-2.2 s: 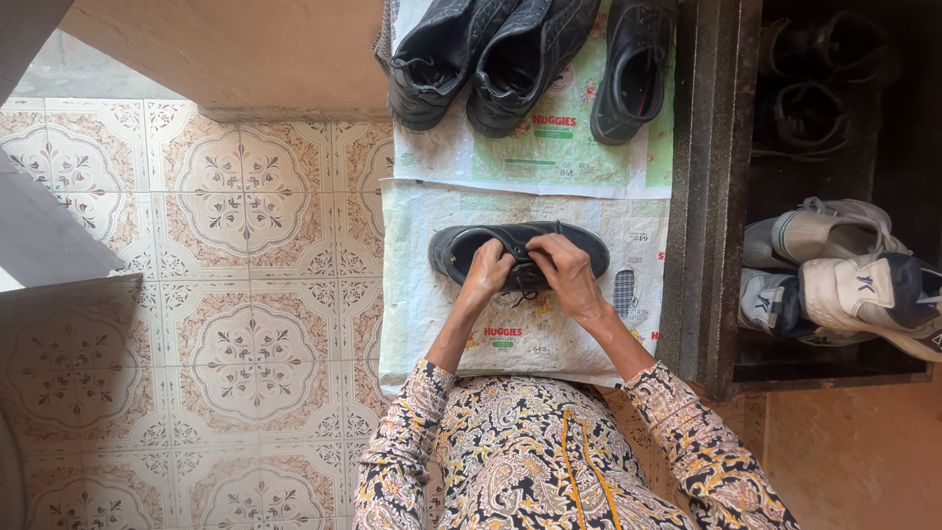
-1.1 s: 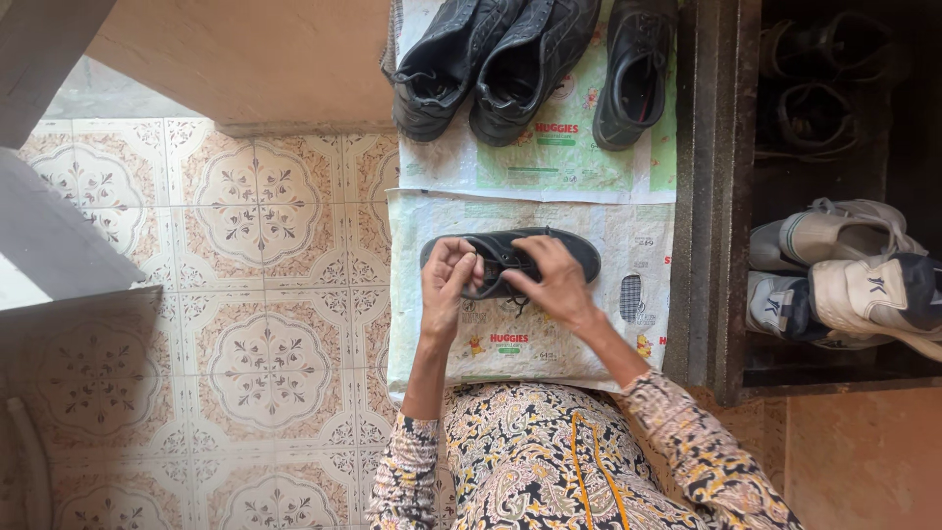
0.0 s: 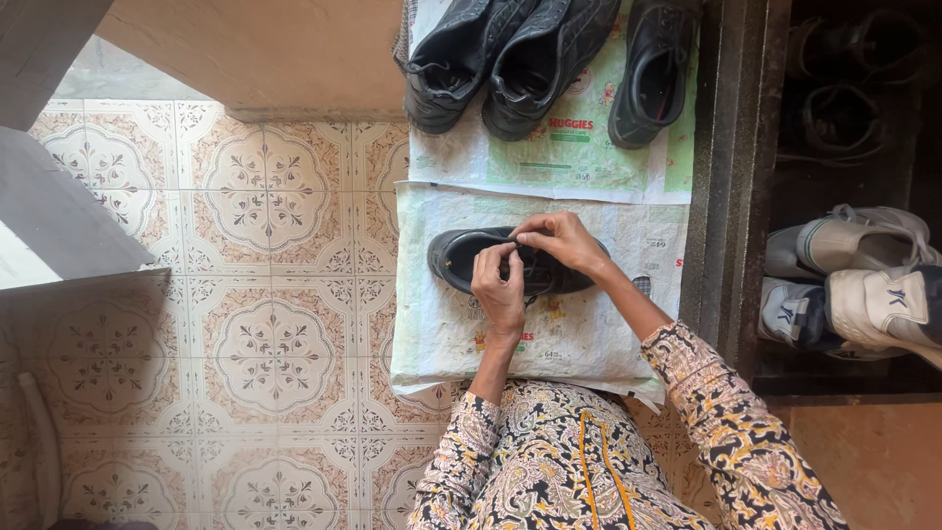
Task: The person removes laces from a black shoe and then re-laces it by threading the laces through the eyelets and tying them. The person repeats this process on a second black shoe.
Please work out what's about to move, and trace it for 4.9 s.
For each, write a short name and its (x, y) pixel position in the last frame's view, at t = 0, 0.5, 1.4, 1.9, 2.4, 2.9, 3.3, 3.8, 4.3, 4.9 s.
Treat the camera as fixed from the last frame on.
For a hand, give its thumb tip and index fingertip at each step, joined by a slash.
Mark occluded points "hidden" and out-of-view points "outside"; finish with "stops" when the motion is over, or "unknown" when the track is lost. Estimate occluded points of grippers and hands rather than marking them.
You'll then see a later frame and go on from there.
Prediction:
black leather shoe: (518, 261) (506, 268) (498, 268) (514, 263) (572, 255) (595, 242) (613, 243) (606, 246) stops
black shoelace: (525, 258) (517, 261) (504, 266) (523, 233) (574, 246) (592, 251) (594, 249) (595, 249) (591, 251) (588, 256)
left hand: (514, 252)/(511, 246) (507, 259)/(504, 251) (498, 253)/(492, 251) (521, 237)/(517, 233) (550, 245)/(559, 242) (578, 231)/(571, 228) (584, 264)/(585, 261) (597, 255)/(594, 247) (585, 257)/(596, 252) (572, 264)/(578, 255)
right hand: (521, 239)/(515, 235) (511, 244)/(506, 241) (504, 248)/(501, 246) (539, 203)/(534, 201) (591, 238)/(594, 219) (596, 278)/(599, 272) (599, 265)/(600, 249) (584, 269)/(578, 258) (585, 264)/(570, 262) (589, 262)/(579, 264)

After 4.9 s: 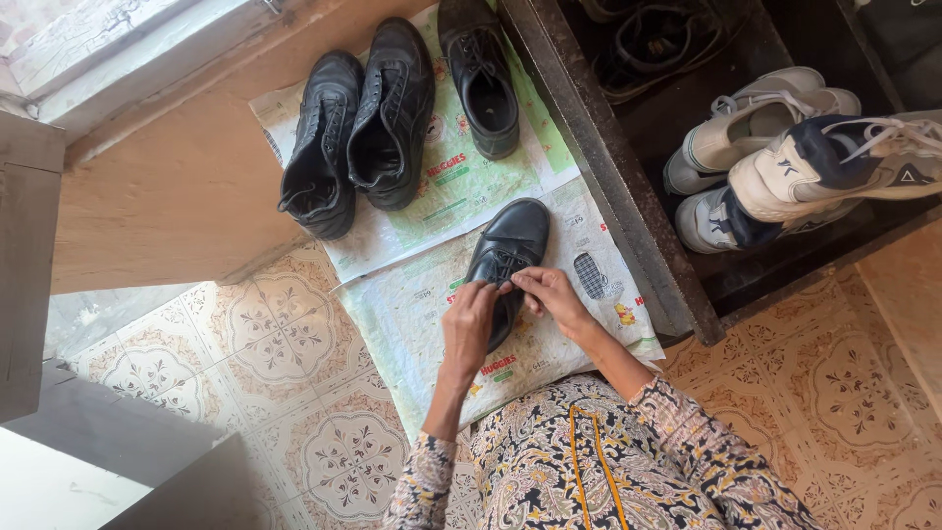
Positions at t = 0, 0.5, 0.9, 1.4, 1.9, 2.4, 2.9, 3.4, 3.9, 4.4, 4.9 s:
black leather shoe: (502, 271) (497, 280) (497, 280) (500, 275) (506, 273) (503, 274) (504, 277) (503, 281) (500, 278) (561, 157) (681, 77)
left hand: (492, 294)/(492, 284) (458, 297)/(463, 300) (469, 270)/(472, 273) (500, 286)/(501, 281) (509, 292)/(506, 288) (501, 286)/(496, 284) (497, 291)/(495, 280) (498, 298)/(497, 290) (473, 325)/(453, 295) (471, 193)/(471, 175) (651, 91)/(656, 84)
right hand: (516, 278)/(509, 284) (542, 287)/(545, 305) (509, 295)/(494, 289) (517, 288)/(500, 275) (506, 262)/(502, 271) (509, 292)/(507, 284) (508, 286)/(510, 279) (508, 283)/(505, 278) (532, 274)/(538, 248) (599, 268)/(633, 228) (612, 260)/(636, 218)

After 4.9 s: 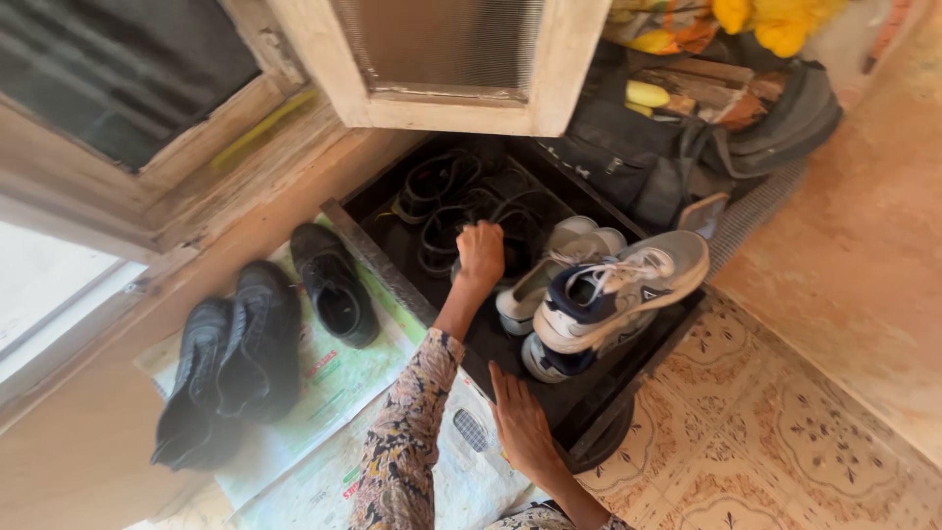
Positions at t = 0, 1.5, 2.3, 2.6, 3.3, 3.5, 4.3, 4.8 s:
black leather shoe: (500, 238) (510, 241) (520, 242) stops
scuffed black shoe with metal eyelets: (459, 224) (323, 371) (341, 474) (350, 465) stops
long black shoelace: hidden (308, 359) (338, 478) (332, 492) (328, 503) (340, 500) (337, 499) (310, 521)
left hand: (492, 248)/(494, 241) (273, 458)/(265, 440) (333, 502)/(333, 503) (316, 509)/(318, 509) (305, 520)/(309, 525) outside outside outside
right hand: (491, 406)/(496, 364) (451, 299)/(454, 267) (361, 505)/(342, 484) (344, 517)/(332, 511) (341, 522)/(344, 525) (340, 520)/(357, 522) (347, 483)/(376, 502) outside

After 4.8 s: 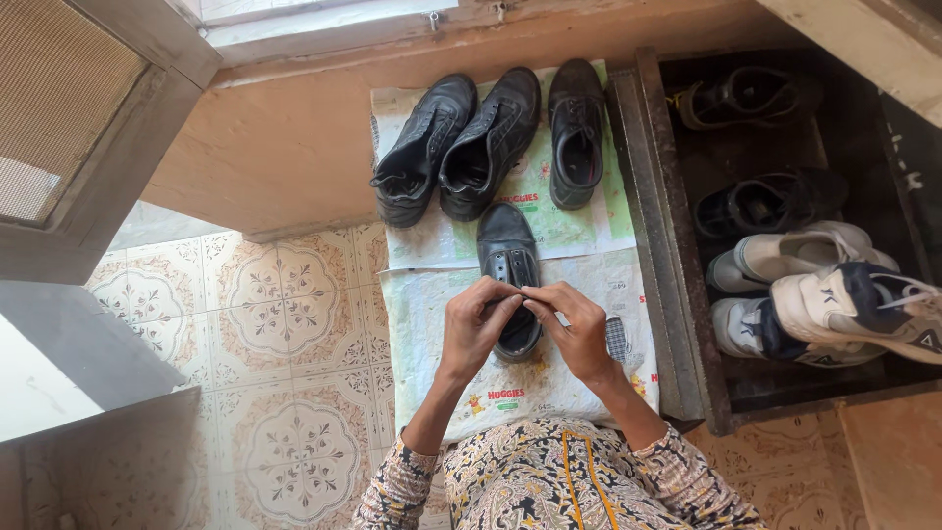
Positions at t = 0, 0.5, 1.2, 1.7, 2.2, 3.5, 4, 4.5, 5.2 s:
scuffed black shoe with metal eyelets: (511, 277) (511, 277) (511, 277) (511, 277) (517, 278) (548, 291) (540, 296) stops
long black shoelace: (521, 287) (528, 291) (530, 290) (531, 296) (534, 278) (546, 268) stops
left hand: (515, 297)/(514, 293) (523, 306)/(526, 296) (526, 305)/(524, 295) (526, 308)/(529, 305) (532, 290)/(533, 273) (540, 266)/(538, 261) (536, 261)/(538, 259) (533, 263)/(541, 259) (541, 262)/(543, 258)
right hand: (528, 304)/(526, 285) (536, 300)/(539, 318) (537, 302)/(538, 288) (536, 312)/(538, 297) (544, 287)/(546, 279) (575, 308)/(567, 298) (539, 297)/(545, 286) (535, 293)/(539, 284) (537, 287)/(536, 284)

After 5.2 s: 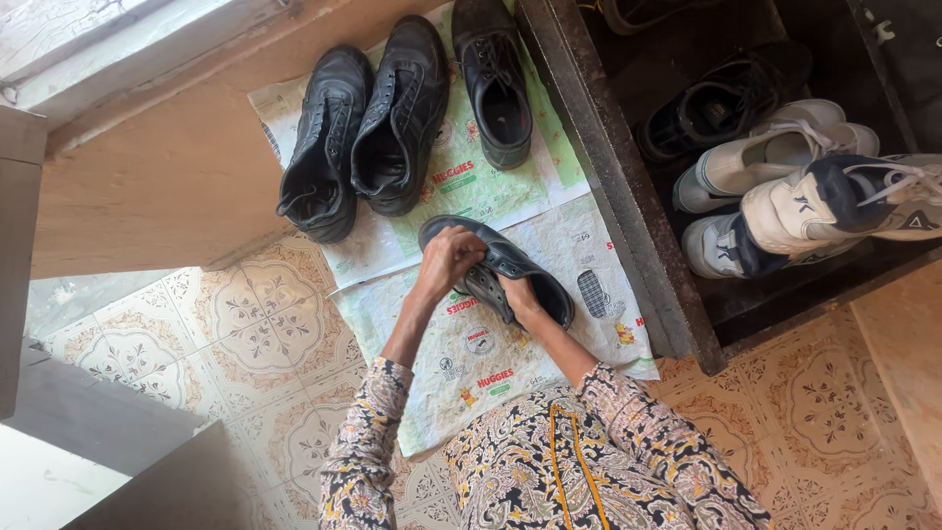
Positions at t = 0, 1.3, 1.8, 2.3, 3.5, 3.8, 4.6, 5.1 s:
scuffed black shoe with metal eyelets: (497, 271) (466, 310) (458, 313) (451, 314) (457, 308) (458, 312) (478, 285) (478, 285)
long black shoelace: (484, 259) (491, 327) (476, 307) (471, 307) (490, 303) (516, 285) (467, 325) (467, 286)
left hand: (480, 254)/(481, 248) (514, 350)/(508, 343) (480, 322)/(478, 316) (479, 318)/(476, 314) (488, 323)/(471, 311) (468, 329)/(450, 316) (438, 328)/(441, 296) (487, 341)/(500, 319)
right hand: (493, 264)/(494, 258) (531, 333)/(525, 308) (501, 308)/(489, 292) (495, 313)/(480, 293) (495, 299)/(494, 294) (570, 252)/(565, 250) (497, 337)/(481, 346) (518, 308)/(501, 314)

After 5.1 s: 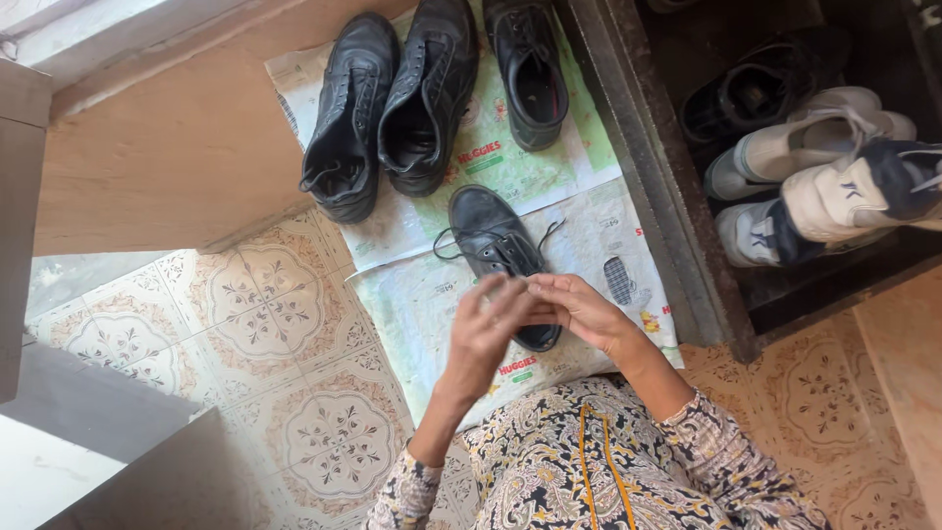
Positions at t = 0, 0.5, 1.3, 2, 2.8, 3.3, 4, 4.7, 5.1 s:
scuffed black shoe with metal eyelets: (502, 261) (502, 261) (502, 265) (499, 269) (489, 260) (493, 269) (474, 283) (486, 279) (488, 282)
long black shoelace: (489, 261) (473, 254) (471, 241) (471, 258) (484, 257) (566, 306) (500, 312) (484, 268) (486, 269)
left hand: (509, 316)/(526, 292) (483, 286)/(489, 277) (480, 256)/(487, 239) (477, 294)/(477, 253) (503, 314)/(468, 272) (494, 300)/(458, 261) (498, 347)/(496, 330) (491, 274)/(489, 271) (490, 272)/(489, 269)
right hand: (538, 285)/(520, 291) (534, 286)/(502, 297) (502, 288)/(500, 268) (496, 266)/(487, 256) (507, 307)/(508, 296) (694, 291)/(683, 293) (517, 337)/(517, 338) (508, 267)/(502, 249) (513, 264)/(501, 247)

